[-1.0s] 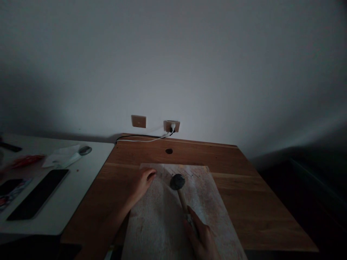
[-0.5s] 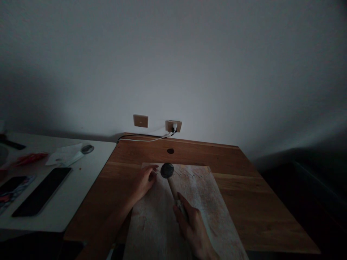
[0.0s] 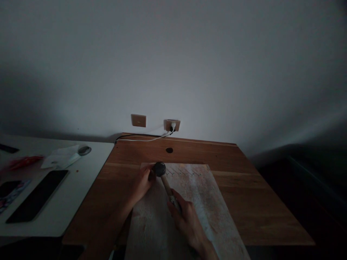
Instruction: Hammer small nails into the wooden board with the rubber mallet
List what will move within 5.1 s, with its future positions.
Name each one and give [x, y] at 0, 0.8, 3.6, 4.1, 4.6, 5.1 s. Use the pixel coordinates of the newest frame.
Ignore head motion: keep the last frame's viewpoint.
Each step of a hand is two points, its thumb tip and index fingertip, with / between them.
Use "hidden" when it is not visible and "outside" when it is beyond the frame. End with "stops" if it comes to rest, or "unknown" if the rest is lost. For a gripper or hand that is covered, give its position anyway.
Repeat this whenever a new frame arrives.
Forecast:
rubber mallet with black head: [168, 188] [166, 188] [273, 208] [269, 208] [247, 213] [199, 216]
pale square wooden board: [180, 212] [180, 212] [180, 212] [244, 200] [226, 206] [182, 210]
bunch of small nails: [183, 173] [183, 173] [183, 173] [228, 169] [210, 168] [175, 170]
left hand: [153, 176]/[157, 167] [153, 176]/[156, 165] [193, 195]/[193, 195] [207, 167]/[206, 163] [186, 165]/[186, 161] [151, 172]/[160, 166]

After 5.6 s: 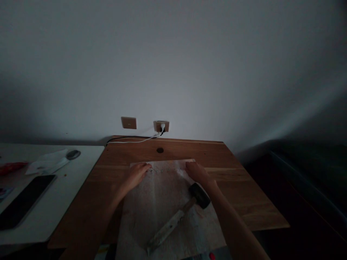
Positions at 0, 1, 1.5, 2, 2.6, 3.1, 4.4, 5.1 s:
bunch of small nails: [164, 170] [164, 170] [164, 170] hidden hidden hidden hidden [168, 183]
left hand: [145, 172]/[152, 169] [151, 170]/[151, 170] [157, 173]/[156, 173] [157, 171]/[158, 172] [164, 184]/[164, 183] [160, 171]/[165, 173] [177, 189]/[180, 179] [123, 227]/[125, 211]
right hand: [183, 171]/[184, 166] [178, 179]/[173, 178] [172, 173]/[172, 168] [172, 172]/[171, 167] [167, 172]/[166, 170] [184, 178]/[178, 176] [217, 232]/[213, 220] [223, 231]/[224, 223]

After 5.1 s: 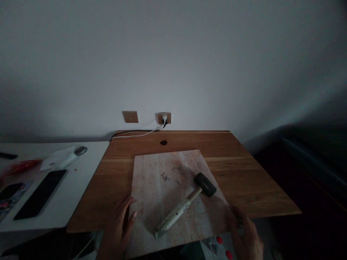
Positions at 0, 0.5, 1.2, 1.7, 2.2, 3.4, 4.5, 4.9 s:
rubber mallet with black head: [189, 199] [189, 200] [175, 194] [129, 189] [128, 190] [178, 203] [203, 215] [210, 204]
pale square wooden board: [175, 195] [174, 194] [163, 186] [125, 181] [125, 181] [166, 194] stops
bunch of small nails: [172, 174] [172, 175] [161, 172] [122, 167] [122, 165] [165, 175] hidden hidden
left hand: [132, 214]/[132, 200] [130, 216]/[131, 203] [119, 215]/[117, 204] unknown
right hand: [230, 217]/[231, 210] [232, 220]/[232, 212] [217, 220]/[215, 213] [171, 211]/[168, 202] [166, 200]/[163, 191] [221, 207]/[218, 202] [208, 233]/[202, 216] [208, 219]/[210, 199]

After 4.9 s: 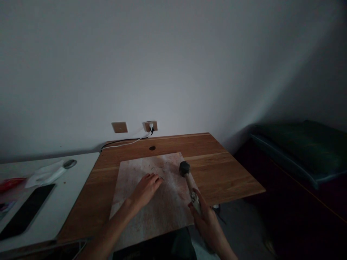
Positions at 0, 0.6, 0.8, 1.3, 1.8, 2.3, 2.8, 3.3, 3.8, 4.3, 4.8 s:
rubber mallet with black head: [192, 191] [190, 188] [189, 188] [170, 173] [178, 180] [179, 175] [178, 184] [164, 174] [184, 179] [178, 177] [182, 182]
left hand: [154, 183]/[162, 184] [152, 172]/[155, 171] [147, 170]/[151, 169] [147, 175]/[156, 171] [147, 179]/[156, 174] [147, 173]/[154, 170] [155, 172]/[162, 172] [146, 173]/[150, 172] [155, 169]/[159, 168] [157, 169]/[162, 167] [160, 168]/[166, 170]
right hand: [189, 202]/[192, 189] [190, 196]/[192, 190] [188, 194]/[190, 188] [167, 176]/[168, 181] [175, 184]/[178, 179] [176, 179]/[177, 175] [176, 187]/[179, 182] [162, 177]/[162, 174] [180, 182]/[180, 181] [176, 179]/[176, 175] [181, 185]/[182, 181]

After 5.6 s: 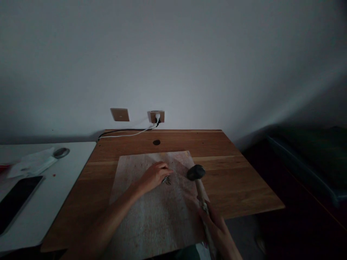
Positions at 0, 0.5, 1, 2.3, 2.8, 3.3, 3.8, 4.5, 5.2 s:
rubber mallet with black head: [202, 199] [200, 199] [200, 199] [194, 176] [191, 177] hidden hidden [201, 175] [198, 170]
left hand: [168, 173]/[173, 173] [178, 160]/[182, 160] [179, 161]/[182, 161] [178, 162]/[183, 155] stops
right hand: [200, 208]/[198, 200] [199, 206]/[197, 199] [200, 207]/[199, 200] [191, 179]/[191, 185] [187, 181]/[187, 180] unknown

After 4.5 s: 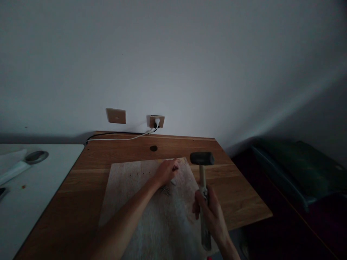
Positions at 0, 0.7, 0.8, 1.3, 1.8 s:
rubber mallet with black head: [203, 186] [203, 181] [197, 185] [191, 191] [192, 191]
right hand: [197, 190]/[197, 186] [199, 174]/[195, 176] [194, 177]/[190, 180] [186, 182]/[184, 188] [187, 184]/[185, 193]

